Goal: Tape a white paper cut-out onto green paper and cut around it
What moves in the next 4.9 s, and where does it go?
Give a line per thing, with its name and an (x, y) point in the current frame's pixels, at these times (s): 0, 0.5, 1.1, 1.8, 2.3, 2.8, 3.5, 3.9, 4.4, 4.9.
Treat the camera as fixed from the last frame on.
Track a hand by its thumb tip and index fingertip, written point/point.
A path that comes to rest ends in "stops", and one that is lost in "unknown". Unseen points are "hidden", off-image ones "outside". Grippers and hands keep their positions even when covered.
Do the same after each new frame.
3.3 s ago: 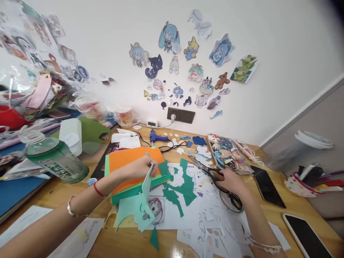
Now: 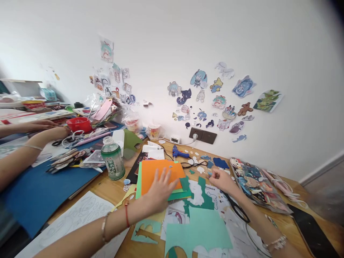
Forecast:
stack of colored sheets with orange top: (160, 176) (160, 176) (166, 177) (167, 179) (170, 182) (171, 187) (160, 185) (164, 183) stops
red paper sheet: hidden hidden hidden (154, 174) (151, 169) (152, 171) (158, 132) (179, 150) (228, 221) (213, 229)
black and orange-red sheets: hidden hidden hidden hidden (158, 180) (162, 186) (138, 178) (119, 175) stops
left hand: (169, 205)/(179, 182) (143, 172)/(142, 166) (143, 180)/(144, 177) (158, 174)/(157, 175) (150, 163)/(153, 165) (148, 161)/(150, 162) (144, 118)/(140, 124) (167, 140)/(169, 143) (210, 225)/(215, 242) outside
right hand: (209, 178)/(210, 179) (161, 190)/(159, 197) (144, 183)/(147, 190) (163, 166)/(166, 174) (164, 167)/(165, 175) (162, 165)/(162, 173) (160, 158)/(159, 163) (198, 167)/(196, 174) (271, 238)/(268, 245) outside

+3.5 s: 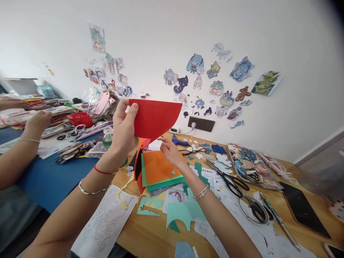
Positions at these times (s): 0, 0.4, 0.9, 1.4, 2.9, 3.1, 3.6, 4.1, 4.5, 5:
red paper sheet: (154, 118) (175, 135) (210, 194) (202, 209) (200, 200) stops
black and orange-red sheets: (139, 163) (121, 162) stops
roll of white tape: (252, 209) (252, 209) (252, 209) (252, 209) (260, 209) (245, 207) (230, 215) (235, 223) (243, 229) (229, 219)
left hand: (137, 103)/(134, 110) (163, 125)/(165, 128) (201, 194)/(205, 206) (196, 235)/(197, 236) (206, 201)/(214, 204) (227, 210)/(231, 194) (229, 204)/(235, 214) (222, 204)/(241, 201) (238, 220)/(243, 222) (235, 202)/(230, 207)
right hand: (158, 144)/(158, 149) (194, 151)/(193, 157) (258, 206)/(255, 211) (237, 227)/(235, 234) (267, 224)/(265, 220) (258, 228)/(257, 223) (234, 240)/(227, 230) (236, 245)/(232, 256) (274, 253)/(265, 255) (217, 228)/(229, 210)

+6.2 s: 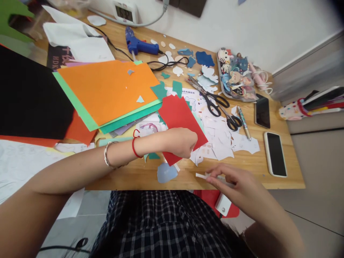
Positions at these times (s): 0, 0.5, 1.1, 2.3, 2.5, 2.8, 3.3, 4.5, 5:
roll of white tape: (220, 182) (230, 198) (223, 203) (207, 201) (206, 200) (206, 201) (205, 201) (203, 201) hidden
left hand: (185, 151)/(185, 155) (189, 151)/(187, 153) (195, 176)/(195, 170) (179, 178)/(187, 170) (177, 179)/(186, 171) (177, 180)/(185, 172) (179, 182)/(192, 173) (184, 190)/(190, 179) (184, 191)/(191, 183)
right hand: (209, 178)/(212, 182) (216, 192)/(221, 197) (205, 187)/(208, 192) (195, 178)/(197, 185) (196, 176)/(197, 184) (195, 175)/(196, 182) (194, 175)/(197, 182) (196, 179)/(196, 183) (201, 184)/(199, 183)

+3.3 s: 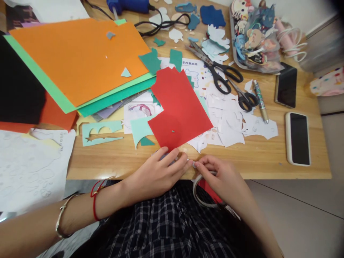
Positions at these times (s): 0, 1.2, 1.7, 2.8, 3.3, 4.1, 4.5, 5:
roll of white tape: (207, 192) (205, 192) hidden hidden hidden (224, 190) (226, 197) (227, 204)
left hand: (177, 171)/(192, 161) (182, 180)/(191, 168) (182, 181)/(192, 171) (200, 181)/(200, 187) (203, 184)/(200, 195) (197, 172)/(197, 180) (194, 165)/(194, 170) (194, 166)/(204, 162)
right hand: (195, 163)/(198, 171) (197, 168)/(197, 172) (203, 173)/(201, 172) (206, 186)/(203, 184) (208, 193)/(204, 189) (224, 187)/(222, 187) (230, 177)/(225, 174) (225, 179)/(217, 165)

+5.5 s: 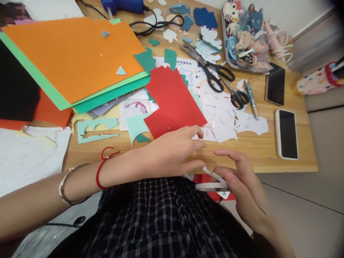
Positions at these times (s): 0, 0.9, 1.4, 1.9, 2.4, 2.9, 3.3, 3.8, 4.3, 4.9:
roll of white tape: (213, 186) (213, 184) (218, 191) (225, 166) (229, 149) stops
small white paper cut-out: hidden hidden hidden (195, 142) (197, 143) (202, 153) (205, 165) (199, 161) (195, 161) (202, 161)
left hand: (205, 166)/(207, 153) (198, 179)/(193, 189) (202, 180)/(193, 186) (190, 144)/(187, 144) (193, 139)/(190, 141) (204, 155)/(199, 161) (197, 159)/(197, 168) (200, 165)/(196, 167) (194, 164)/(195, 164) (197, 163)/(202, 161)
right hand: (227, 172)/(216, 154) (216, 176)/(210, 153) (230, 179)/(253, 211) unknown

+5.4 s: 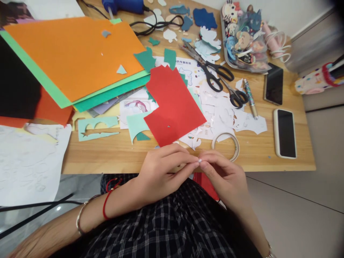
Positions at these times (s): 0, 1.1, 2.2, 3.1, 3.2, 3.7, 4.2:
small white paper cut-out: (199, 161) (199, 181) (203, 211) (203, 234) (202, 234) hidden hidden
left hand: (196, 163)/(198, 162) (195, 181)/(199, 181) (200, 194)/(206, 201) (201, 224)/(184, 223) (204, 227)/(186, 226) (208, 239)/(197, 234) (168, 214)/(172, 220)
right hand: (200, 162)/(198, 164) (198, 179)/(195, 177) (200, 199)/(204, 202) (201, 224)/(206, 229) (201, 224)/(206, 230) (190, 238)/(197, 229) (180, 242)/(173, 245)

